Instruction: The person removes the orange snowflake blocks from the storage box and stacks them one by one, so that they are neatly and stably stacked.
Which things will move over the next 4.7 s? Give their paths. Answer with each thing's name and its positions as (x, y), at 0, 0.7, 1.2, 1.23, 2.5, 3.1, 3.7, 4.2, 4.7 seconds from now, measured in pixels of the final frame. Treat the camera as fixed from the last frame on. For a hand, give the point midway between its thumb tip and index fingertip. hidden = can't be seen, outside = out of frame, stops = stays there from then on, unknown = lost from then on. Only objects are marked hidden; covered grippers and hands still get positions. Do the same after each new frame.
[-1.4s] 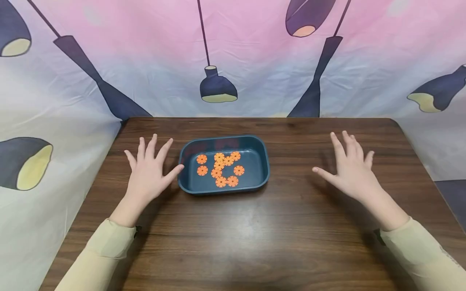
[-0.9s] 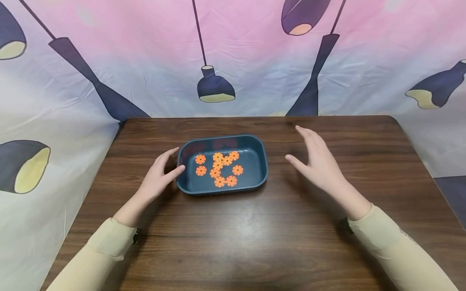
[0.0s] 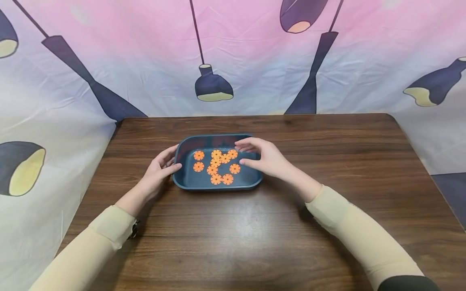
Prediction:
orange snowflake block: (227, 179) (227, 179) (227, 178) (227, 178) (232, 164) (259, 154) (277, 160) (282, 164) (282, 166)
right hand: (232, 153) (217, 172) (217, 179) (217, 179) (224, 161) (254, 150) (273, 157) (277, 161) (277, 162)

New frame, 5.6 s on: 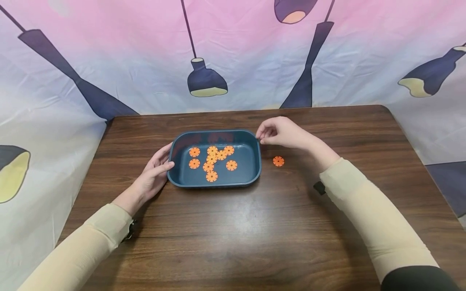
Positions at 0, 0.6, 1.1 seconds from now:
right hand: (254, 140) (229, 153) (222, 163)

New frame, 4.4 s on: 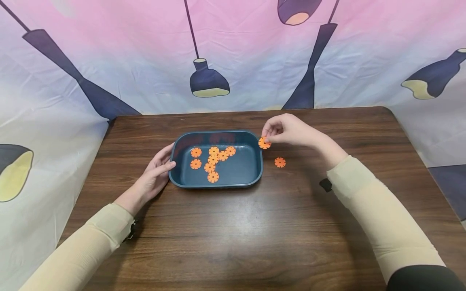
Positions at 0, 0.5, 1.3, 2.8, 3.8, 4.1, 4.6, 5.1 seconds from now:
orange snowflake block: (264, 143) (277, 155) (280, 161) stops
right hand: (260, 140) (272, 151) (275, 158) (254, 140) (223, 150) (220, 152) stops

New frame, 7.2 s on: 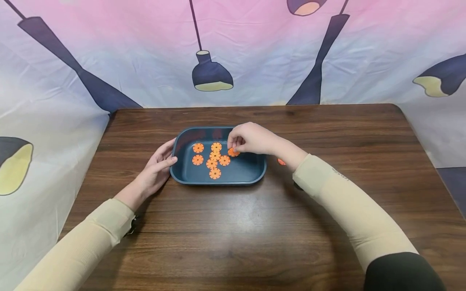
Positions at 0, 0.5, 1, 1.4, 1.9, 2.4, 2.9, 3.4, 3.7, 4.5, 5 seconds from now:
orange snowflake block: (234, 151) (250, 148) (271, 149) (283, 153) (284, 158) stops
right hand: (226, 149) (243, 144) (268, 145) (279, 149) (280, 154) (280, 155) (279, 157) (280, 156) (276, 149) (234, 142) (222, 152)

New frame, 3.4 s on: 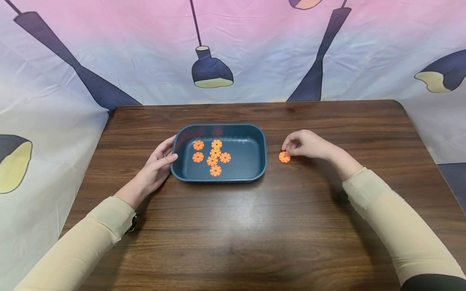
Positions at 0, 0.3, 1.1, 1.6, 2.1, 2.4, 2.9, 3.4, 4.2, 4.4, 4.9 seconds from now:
orange snowflake block: (225, 158) (225, 158) (225, 158) (225, 158) (225, 158) (225, 158) (225, 157) (222, 153) (250, 135) (260, 134) (276, 144)
right hand: (281, 153) (277, 146) (235, 139) (223, 149) (218, 154) (218, 157) (218, 158) (216, 151) (246, 132) (256, 132) (274, 141)

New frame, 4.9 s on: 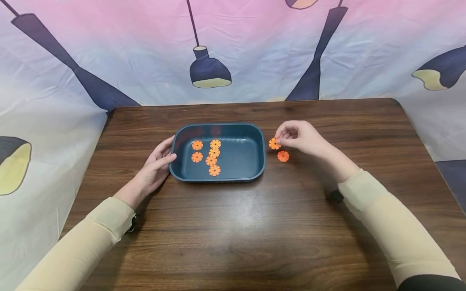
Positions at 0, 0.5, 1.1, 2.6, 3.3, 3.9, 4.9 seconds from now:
orange snowflake block: (275, 143) (282, 153) stops
right hand: (273, 141) (278, 150) (278, 152) (249, 138) (218, 153) (211, 163) (207, 172)

